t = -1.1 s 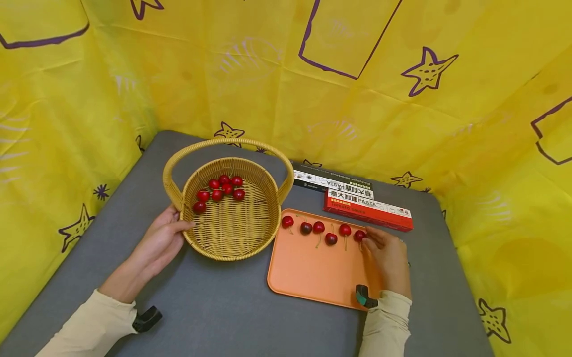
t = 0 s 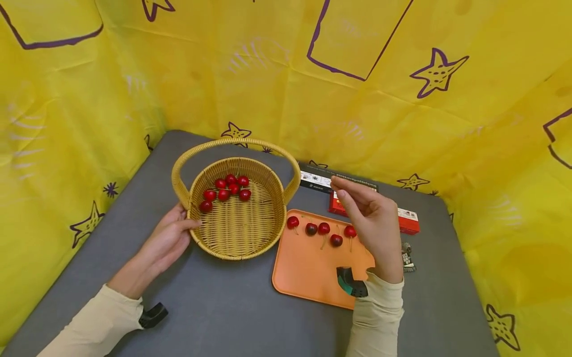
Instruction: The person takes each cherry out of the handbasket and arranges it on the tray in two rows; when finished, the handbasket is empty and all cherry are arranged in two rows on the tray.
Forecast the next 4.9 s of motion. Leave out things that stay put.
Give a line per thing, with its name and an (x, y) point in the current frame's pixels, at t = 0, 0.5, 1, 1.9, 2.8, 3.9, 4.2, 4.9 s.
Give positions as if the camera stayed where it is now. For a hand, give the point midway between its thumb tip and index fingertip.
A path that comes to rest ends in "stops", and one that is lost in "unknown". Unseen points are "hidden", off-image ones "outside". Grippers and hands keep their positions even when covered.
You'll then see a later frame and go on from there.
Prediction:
dark red cherry: (206, 206) (206, 206) (206, 206) (205, 207) (227, 208) (393, 227) (387, 239) (378, 245)
right hand: (335, 188) (270, 188) (211, 197) (198, 209) (222, 209) (394, 227) (387, 239) (378, 245)

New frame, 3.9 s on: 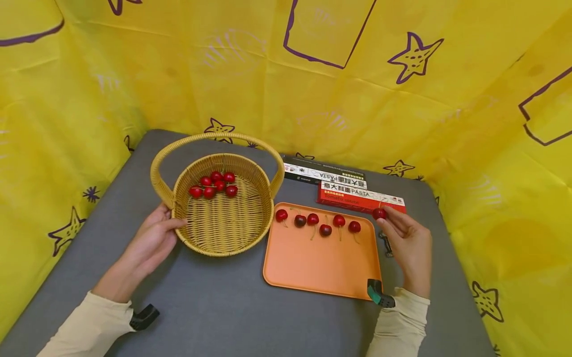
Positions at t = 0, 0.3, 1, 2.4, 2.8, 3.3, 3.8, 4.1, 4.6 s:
dark red cherry: (379, 213) (375, 226) (366, 233) (362, 238) stops
right hand: (380, 214) (375, 226) (367, 233) (236, 186) (221, 190) (207, 194) (191, 187) (191, 190) (184, 196)

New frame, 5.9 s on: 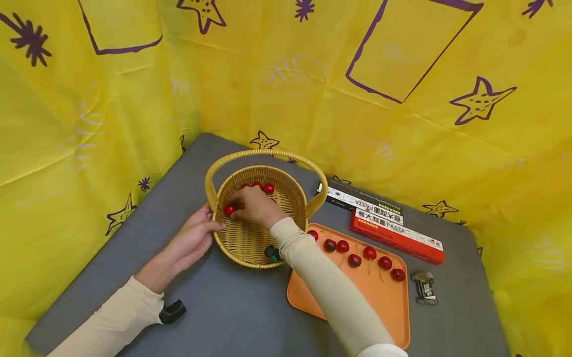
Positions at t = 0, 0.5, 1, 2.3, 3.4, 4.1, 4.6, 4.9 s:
red cherry: (230, 210) (235, 203) (266, 217) (308, 262) stops
right hand: (223, 212) (228, 206) (260, 218) (304, 265) (308, 259) (264, 211) (245, 187) (242, 186)

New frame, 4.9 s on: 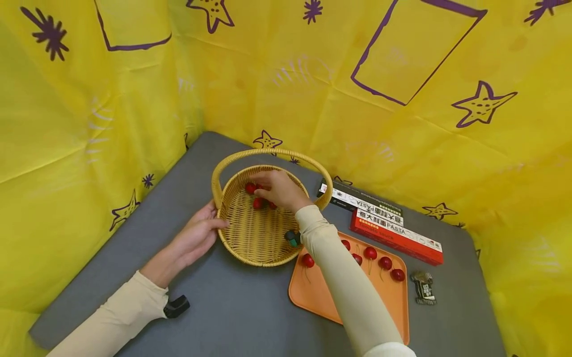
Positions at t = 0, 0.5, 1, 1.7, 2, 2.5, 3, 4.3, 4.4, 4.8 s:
red cherry: (250, 187) (247, 190) (244, 195) (244, 186) (256, 191) (307, 207) (335, 234) (326, 266) stops
right hand: (246, 185) (243, 190) (239, 196) (239, 186) (252, 190) (304, 209) (333, 236) (324, 268) (324, 268) (326, 260)

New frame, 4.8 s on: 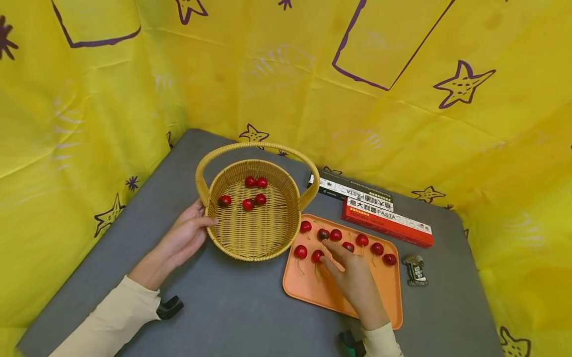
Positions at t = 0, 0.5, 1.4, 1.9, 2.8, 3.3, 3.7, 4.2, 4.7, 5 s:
dark red cherry: (224, 201) (224, 201) (224, 199) (225, 198) (255, 194) (324, 223) (337, 261) (334, 271) stops
right hand: (318, 251) (256, 203) (218, 196) (216, 201) (248, 196) (323, 227) (335, 264) (332, 274) stops

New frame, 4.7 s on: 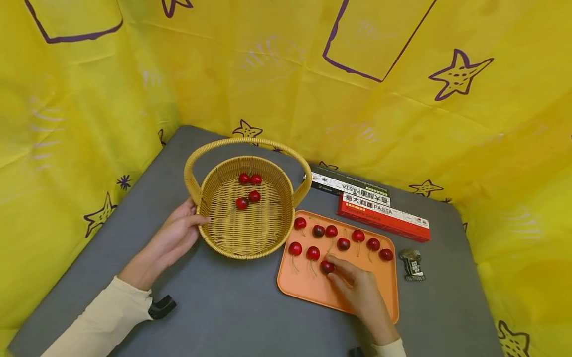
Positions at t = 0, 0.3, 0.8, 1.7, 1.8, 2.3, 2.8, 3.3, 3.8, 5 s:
red cherry: (241, 203) (241, 203) (241, 203) (241, 203) (240, 204) (240, 206) (239, 210) (243, 203) (318, 215) (349, 261)
right hand: (324, 269) (326, 271) (327, 251) (237, 202) (236, 204) (233, 207) (231, 211) (236, 204) (315, 217) (348, 263)

